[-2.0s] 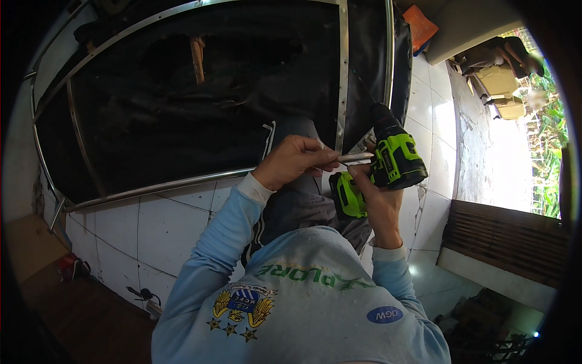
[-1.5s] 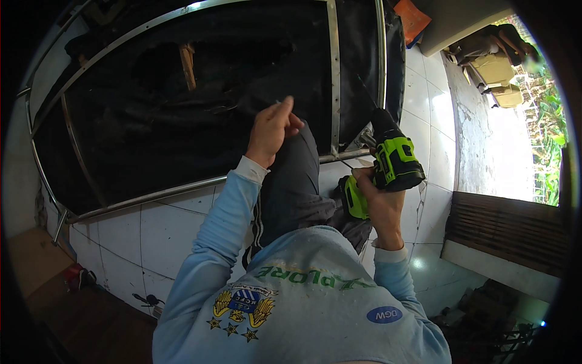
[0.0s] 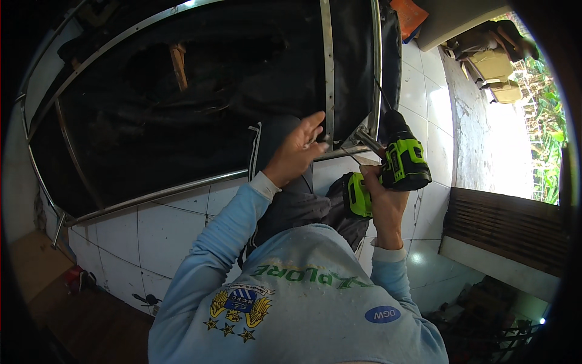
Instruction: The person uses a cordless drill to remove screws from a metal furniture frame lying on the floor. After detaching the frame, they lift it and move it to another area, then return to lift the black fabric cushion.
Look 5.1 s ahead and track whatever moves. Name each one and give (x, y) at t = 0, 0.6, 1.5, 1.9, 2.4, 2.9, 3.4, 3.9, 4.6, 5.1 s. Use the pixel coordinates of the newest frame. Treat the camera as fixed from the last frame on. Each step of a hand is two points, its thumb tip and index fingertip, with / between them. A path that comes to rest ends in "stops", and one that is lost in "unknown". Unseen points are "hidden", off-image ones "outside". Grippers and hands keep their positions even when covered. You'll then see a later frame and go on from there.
green and black cordless drill: (395, 166) (396, 163) (390, 147) (387, 139) (432, 118) (395, 6) (295, 13) (303, 13) (309, 28) (293, 4)
long dark screw: (352, 157) (201, 194) hidden hidden hidden hidden hidden hidden hidden hidden
left hand: (325, 134)/(332, 127) (186, 193)/(192, 188) (229, 284)/(228, 289) (224, 269)/(218, 280) (265, 263)/(243, 261) (260, 297)/(242, 282) (280, 286)/(222, 274) (273, 290)/(219, 280) (246, 262)/(202, 256) (245, 261)/(203, 253)
right hand: (366, 170)/(373, 163) (378, 158)/(381, 151) (377, 141)/(373, 129) (364, 134)/(364, 122) (407, 120)/(397, 112) (360, 2)/(363, 12) (271, 14)/(280, 20) (276, 14)/(283, 20) (285, 34)/(288, 34) (273, 13)/(277, 11)

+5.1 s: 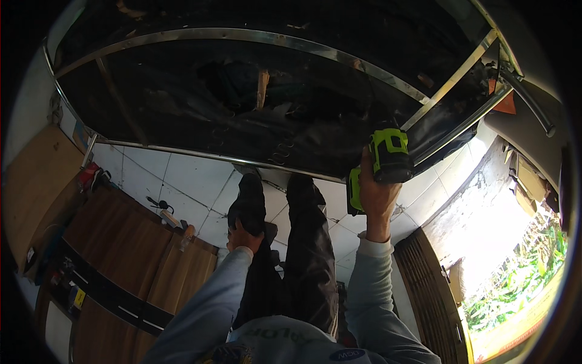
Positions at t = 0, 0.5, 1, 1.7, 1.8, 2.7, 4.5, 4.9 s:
green and black cordless drill: (386, 157) (395, 158) (386, 160) (374, 157) (375, 158) (376, 159) (268, 106) (257, 104)
long dark screw: hidden hidden hidden (360, 69) (364, 70) (363, 75) (201, 135) hidden
left hand: (262, 235)/(236, 217) (262, 232)/(237, 215) (260, 231)/(238, 215) (355, 65)/(365, 76) (364, 64)/(370, 72) (367, 71)/(372, 78) (193, 144)/(193, 143) (168, 136)/(174, 127)
right hand: (366, 154)/(373, 145) (373, 153)/(378, 146) (365, 152)/(369, 152) (354, 159)/(363, 150) (355, 160)/(365, 151) (358, 167)/(369, 158) (247, 121)/(258, 108) (235, 113)/(248, 103)

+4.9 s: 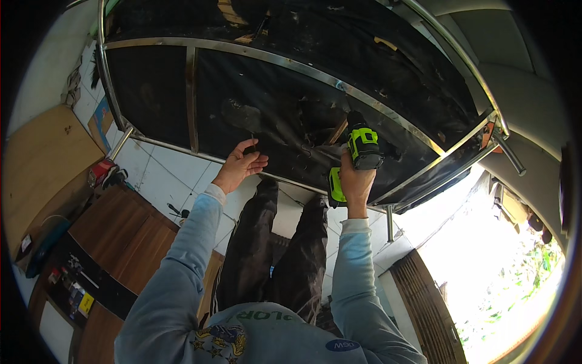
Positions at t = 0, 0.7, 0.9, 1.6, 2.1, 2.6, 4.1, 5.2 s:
green and black cordless drill: (362, 148) (360, 153) (360, 154) (357, 154) (356, 154) (355, 156) (359, 162) (349, 161)
left hand: (256, 151)/(259, 144) (274, 132)/(278, 149) (280, 134)/(285, 148) (345, 102)/(353, 112) (349, 103)/(354, 111) (349, 104)/(353, 112) (335, 92)/(342, 99) (347, 90)/(347, 98)
right hand: (346, 151)/(352, 145) (345, 154)/(350, 149) (343, 156)/(350, 150) (341, 155)/(347, 150) (339, 157)/(345, 151) (338, 158)/(344, 153) (340, 154)/(339, 159) (333, 161)/(340, 157)

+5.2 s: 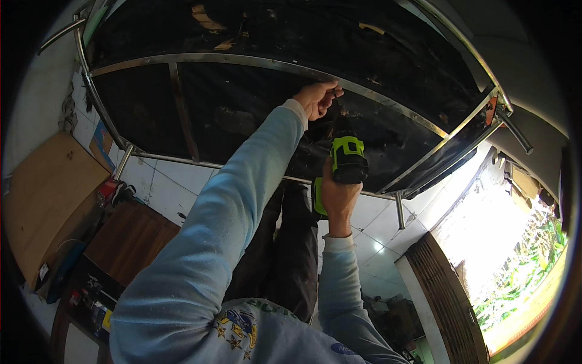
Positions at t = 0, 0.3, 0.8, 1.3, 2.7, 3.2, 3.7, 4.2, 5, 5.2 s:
green and black cordless drill: (346, 159) (348, 159) (341, 187) (260, 128) (240, 125) (228, 121) (215, 121) (217, 118) (218, 134) (219, 144)
long dark screw: (336, 86) (334, 87) (297, 116) hidden hidden hidden hidden hidden hidden hidden
left hand: (338, 83)/(339, 91) (337, 83)/(338, 92) (298, 120)/(299, 124) (246, 181)/(253, 177) (196, 172)/(203, 180) (196, 163)/(204, 169) (187, 141)/(195, 149) (204, 96)/(215, 103) (245, 60)/(249, 70) (245, 62)/(247, 71)
right hand: (329, 161)/(336, 156) (332, 162)/(338, 158) (323, 193)/(326, 184) (245, 137)/(252, 131) (224, 130)/(233, 123) (215, 130)/(225, 126) (203, 125)/(211, 120) (200, 121)/(210, 118) (201, 139)/(209, 135) (203, 147)/(209, 139)

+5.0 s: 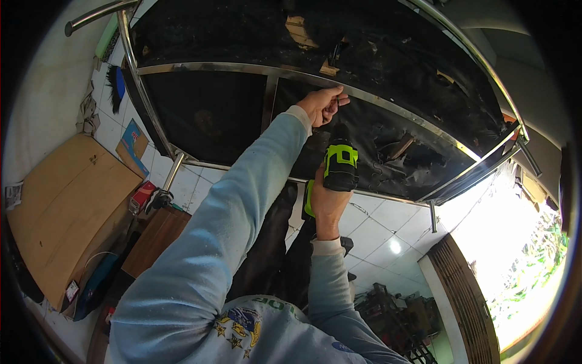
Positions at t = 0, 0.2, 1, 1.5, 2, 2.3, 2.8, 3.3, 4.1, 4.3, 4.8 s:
green and black cordless drill: (339, 164) (343, 175) (361, 200) (292, 183) (183, 182) (188, 199) (231, 224) (268, 197) (271, 172) (270, 172) (268, 169)
long dark screw: (343, 91) (342, 92) (292, 126) (205, 171) hidden hidden hidden hidden hidden hidden hidden
left hand: (344, 88)/(345, 97) (342, 89)/(343, 98) (297, 137)/(299, 138) (214, 181)/(217, 172) (163, 202)/(172, 196) (177, 219)/(179, 206) (192, 234)/(199, 241) (205, 230)/(202, 234) (211, 234)/(206, 230) stops
right hand: (322, 167)/(327, 163) (326, 175)/(332, 168) (343, 203)/(347, 196) (275, 189)/(282, 181) (172, 188)/(177, 179) (179, 208)/(190, 199) (228, 238)/(236, 234) (254, 200)/(264, 194) (257, 172)/(265, 168) stops

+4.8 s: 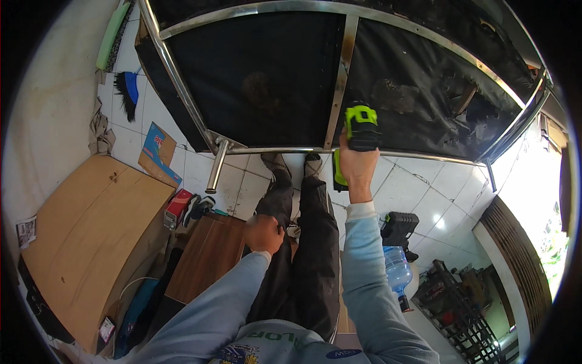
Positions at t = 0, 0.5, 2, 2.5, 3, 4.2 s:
green and black cordless drill: (360, 128) (361, 138) (352, 199) (345, 167) (344, 166) (332, 167)
left hand: (280, 229)/(274, 225) (284, 186)/(279, 189) (353, 69)/(354, 77) (279, 190)/(278, 183) (280, 207)/(282, 212) (287, 213)/(283, 203)
right hand: (346, 131)/(351, 129) (344, 137)/(349, 133) (333, 198)/(336, 193) (330, 170)/(335, 167) (330, 169)/(334, 166) (327, 175)/(339, 163)

